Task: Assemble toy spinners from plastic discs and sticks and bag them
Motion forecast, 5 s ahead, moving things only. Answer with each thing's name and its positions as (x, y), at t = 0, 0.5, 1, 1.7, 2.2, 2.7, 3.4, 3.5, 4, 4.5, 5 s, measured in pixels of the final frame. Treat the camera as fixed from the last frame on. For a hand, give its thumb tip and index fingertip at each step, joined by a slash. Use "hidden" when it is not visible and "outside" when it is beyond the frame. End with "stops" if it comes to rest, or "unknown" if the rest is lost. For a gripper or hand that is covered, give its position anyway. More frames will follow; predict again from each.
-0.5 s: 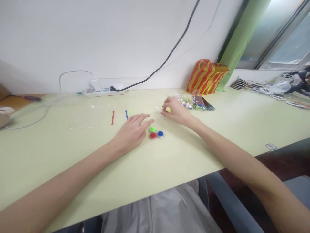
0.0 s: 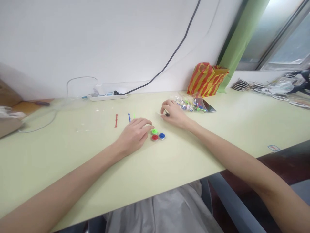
green plastic disc: (155, 131) (152, 125) (152, 125) (151, 124) (151, 124) (151, 124) (151, 124) (151, 124) (149, 124) (150, 117) (147, 117)
green plastic stick: (135, 119) (136, 120) (136, 120) (143, 119) (149, 117) (152, 120) hidden hidden hidden (147, 111) (142, 113)
yellow and black spinner: (167, 114) (163, 117) (158, 121) stops
left hand: (146, 131)/(155, 130) (144, 132)/(153, 126) (145, 133)/(153, 127) (136, 120)/(142, 109) (142, 120)/(143, 120) (144, 121)/(144, 124) (143, 122)/(144, 124) (142, 122)/(145, 124) (142, 123)/(145, 125) (137, 115)/(137, 107) (148, 120)/(149, 124)
right hand: (163, 116)/(162, 115) (149, 112)/(145, 112) (140, 116)/(137, 118) (145, 112)/(145, 114) (154, 115)/(155, 117) (153, 121)/(152, 123) (152, 120)/(153, 124) (152, 121)/(153, 124) (150, 124)/(151, 125) (151, 116)/(152, 117) (147, 117)/(148, 118)

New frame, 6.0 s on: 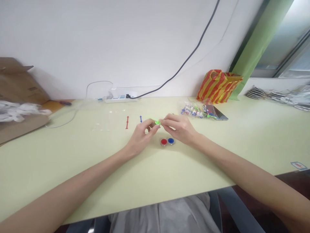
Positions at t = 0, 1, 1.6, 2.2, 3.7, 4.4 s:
green plastic disc: (157, 122) (160, 123) (171, 118) (170, 126) stops
blue plastic disc: (171, 140) (171, 140) (171, 140) (171, 140) (131, 110) (132, 114)
green plastic stick: (157, 122) (161, 127) (170, 118) (168, 124) (167, 127) (167, 127)
left hand: (160, 125)/(157, 132) (159, 125)/(159, 129) (155, 124)/(158, 121) (147, 125)/(153, 123) (135, 111)/(133, 109) (137, 114)/(132, 112)
right hand: (164, 123)/(160, 126) (163, 123)/(158, 124) (171, 119)/(172, 120) (170, 125)/(171, 125) (131, 111)/(133, 111) (145, 119)/(146, 120)

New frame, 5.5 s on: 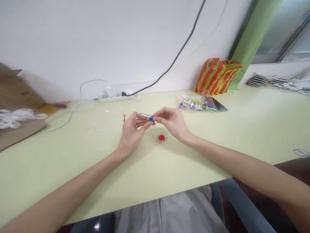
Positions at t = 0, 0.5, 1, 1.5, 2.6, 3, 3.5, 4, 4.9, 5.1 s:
blue plastic disc: (151, 119) (149, 118) (147, 119) (152, 120) (159, 126) (161, 128) (161, 128) hidden hidden hidden
red plastic disc: (162, 138) (162, 138) (162, 138) (162, 138) (157, 139) (154, 137) (150, 135) (151, 129) (153, 131) (153, 131)
blue plastic stick: (147, 116) (144, 113) (143, 114) (148, 117) (151, 122) (152, 125) stops
red plastic stick: (124, 118) (124, 118) (124, 118) (124, 118) (124, 118) (121, 124) (146, 113) (150, 127) (144, 132) (145, 134)
left hand: (155, 122)/(146, 121) (153, 122)/(146, 120) (151, 122)/(145, 121) (154, 124)/(151, 120) (160, 140)/(157, 143) (155, 139)/(158, 141) (156, 135)/(147, 136) (154, 132)/(153, 131) (161, 136)/(160, 135) (162, 138)/(160, 137)
right hand: (151, 117)/(154, 119) (151, 119)/(150, 118) (151, 120)/(149, 121) (154, 119)/(152, 119) (146, 117)/(141, 119) (129, 119)/(128, 122) (159, 113)/(159, 115) (156, 127)/(154, 131) (158, 126)/(160, 133) (158, 126)/(157, 133)

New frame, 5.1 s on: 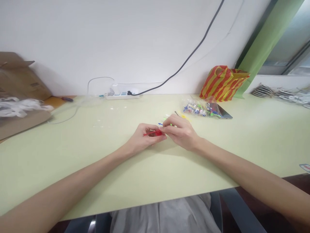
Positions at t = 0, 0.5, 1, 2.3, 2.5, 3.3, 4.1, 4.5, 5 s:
small clear plastic bag: (108, 118) (108, 118) (108, 118) (108, 118) (108, 118) (112, 119) (128, 127) (137, 126) (145, 132)
left hand: (167, 139)/(165, 138) (167, 136)/(166, 136) (168, 135)/(165, 138) (169, 138)/(165, 141) (168, 133)/(165, 139) (122, 120)/(117, 113) (141, 125)/(146, 127) (144, 126)/(146, 128) (140, 129)/(156, 114)
right hand: (165, 127)/(163, 134) (165, 127)/(159, 131) (164, 129)/(161, 133) (158, 138)/(160, 137) (159, 133)/(161, 131) (160, 134)/(160, 137) (160, 129)/(155, 117) (161, 131)/(160, 136) (162, 134)/(153, 140)

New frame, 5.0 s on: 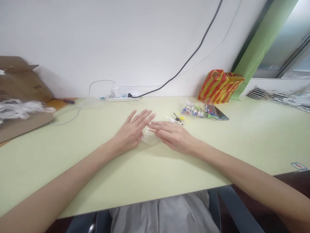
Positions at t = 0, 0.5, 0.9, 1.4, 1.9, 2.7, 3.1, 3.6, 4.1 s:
red plastic disc: hidden hidden hidden hidden hidden (157, 134) (161, 130) (155, 133) (145, 140)
red plastic stick: hidden hidden hidden hidden hidden (157, 133) (157, 128) (154, 131) (149, 137)
left hand: (140, 130)/(156, 116) (144, 140)/(156, 119) (134, 127)/(155, 119) (141, 129)/(159, 121) (146, 138)/(165, 123) (140, 132)/(146, 115) (142, 135)/(146, 116) (144, 141)/(154, 121) (148, 142)/(160, 123)
right hand: (161, 135)/(153, 140) (158, 145)/(149, 148) (159, 147)/(151, 147) (158, 143)/(144, 137) (156, 152)/(139, 145) (165, 136)/(169, 140) (170, 128)/(171, 131) (164, 127)/(163, 131) (158, 138)/(156, 142)

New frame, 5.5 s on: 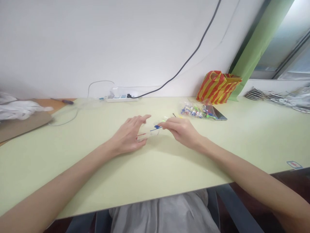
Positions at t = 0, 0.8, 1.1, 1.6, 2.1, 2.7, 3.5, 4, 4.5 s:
green plastic disc: hidden hidden hidden hidden (169, 124) (169, 125) (156, 131) (150, 138) hidden
blue plastic disc: (157, 127) (151, 130) (150, 129) (144, 136) (140, 137) (136, 137) (141, 138) (146, 142) (143, 140)
green plastic stick: (168, 121) (168, 121) (168, 121) (168, 121) (169, 122) (167, 125) (156, 130) (152, 137) hidden
blue plastic stick: (156, 129) (151, 129) (152, 129) (150, 135) (129, 121) (141, 134) (146, 135) (153, 139) (150, 137)
red plastic stick: (142, 135) (145, 133) (146, 137) (137, 140) (127, 144) hidden hidden hidden (146, 140)
small clear plastic bag: (144, 135) (144, 133) (146, 134) (147, 134) (129, 129) (147, 135) (148, 138) (151, 142) (155, 140)
left hand: (143, 137)/(151, 118) (147, 134)/(155, 116) (147, 139)/(156, 119) (146, 137)/(155, 118) (141, 122)/(129, 100) (147, 143)/(151, 119) (150, 144)/(155, 124) (152, 147)/(164, 126) (152, 152)/(156, 128)
right hand: (167, 125)/(159, 127) (157, 127)/(158, 130) (155, 128)/(163, 127) (161, 130)/(154, 130) (174, 128)/(177, 132) (175, 125)/(178, 128) (163, 131)/(162, 134) (158, 137)/(153, 138) (175, 120)/(177, 121)

